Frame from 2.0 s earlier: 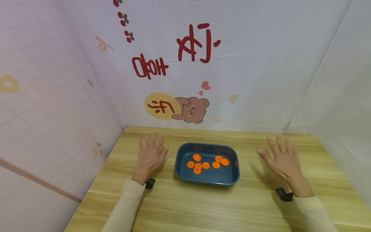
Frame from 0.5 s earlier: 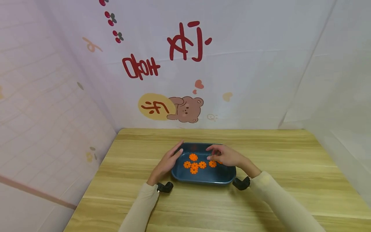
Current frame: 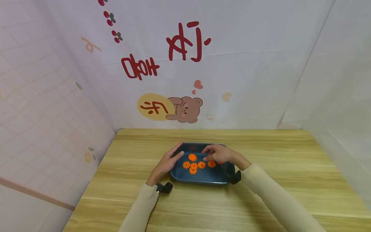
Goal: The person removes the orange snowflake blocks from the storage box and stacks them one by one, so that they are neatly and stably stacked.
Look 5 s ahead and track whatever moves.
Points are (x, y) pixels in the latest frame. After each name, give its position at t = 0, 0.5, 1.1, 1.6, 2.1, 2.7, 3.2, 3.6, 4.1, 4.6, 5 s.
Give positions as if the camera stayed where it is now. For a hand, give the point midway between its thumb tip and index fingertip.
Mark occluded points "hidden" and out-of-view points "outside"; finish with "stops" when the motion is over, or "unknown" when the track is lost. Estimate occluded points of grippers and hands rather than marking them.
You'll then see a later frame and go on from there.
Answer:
orange snowflake block: (202, 165) (202, 165) (201, 165) (201, 167) (202, 166) (203, 161) (214, 153) (232, 150) (246, 157) (249, 161) (250, 162)
right hand: (204, 158) (201, 164) (201, 165) (203, 167) (204, 166) (204, 160) (216, 152) (235, 150) (250, 158) (253, 161) (254, 162)

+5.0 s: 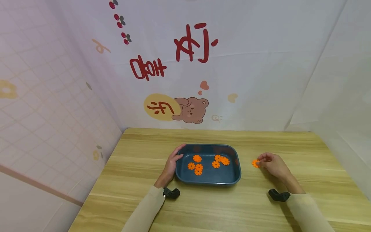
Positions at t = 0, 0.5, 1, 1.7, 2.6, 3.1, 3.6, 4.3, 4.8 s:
orange snowflake block: (199, 168) (199, 168) (199, 168) (199, 168) (199, 168) (199, 167) (200, 166) (203, 162) (208, 157)
right hand: (260, 163) (258, 162) (242, 148) (206, 154) (199, 168) (200, 168) (201, 167) (202, 164) (207, 159)

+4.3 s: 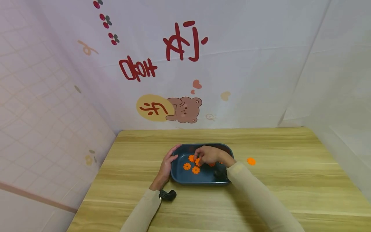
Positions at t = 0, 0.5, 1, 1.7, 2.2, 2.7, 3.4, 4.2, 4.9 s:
orange snowflake block: (198, 162) (202, 157) (211, 153) (230, 151) (244, 153) (251, 155) (253, 159) stops
right hand: (197, 164) (201, 159) (210, 155) (230, 155) (244, 156) (251, 156) (253, 161) stops

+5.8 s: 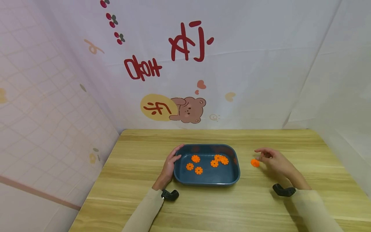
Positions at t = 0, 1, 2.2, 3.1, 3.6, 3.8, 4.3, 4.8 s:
orange snowflake block: (199, 170) (199, 170) (199, 170) (200, 170) (201, 165) (202, 163) (208, 158) (216, 157)
right hand: (258, 156) (208, 153) (198, 171) (200, 171) (201, 167) (201, 164) (207, 158) (217, 159)

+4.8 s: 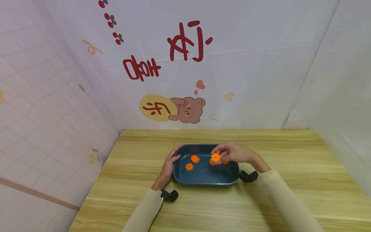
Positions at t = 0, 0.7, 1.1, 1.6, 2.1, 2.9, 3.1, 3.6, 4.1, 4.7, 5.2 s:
orange snowflake block: (216, 157) (234, 152) (246, 154) (258, 160) (255, 161) stops
right hand: (217, 159) (235, 156) (248, 156) (259, 162) (257, 164) (256, 165) (256, 165) (255, 165) (253, 157) (222, 149) (197, 158)

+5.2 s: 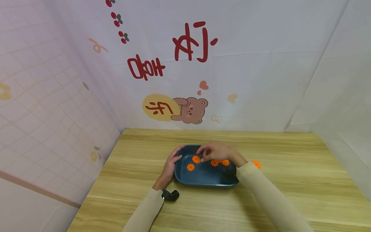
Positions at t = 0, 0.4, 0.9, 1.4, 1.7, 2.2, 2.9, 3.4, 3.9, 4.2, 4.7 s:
orange snowflake block: (191, 167) (191, 167) (190, 167) (191, 167) (191, 167) (192, 168) (195, 163) (200, 159) (205, 158) (207, 157) (217, 153)
right hand: (199, 159) (191, 166) (189, 169) (191, 169) (192, 169) (193, 169) (194, 164) (199, 160) (205, 160) (207, 159) (217, 156)

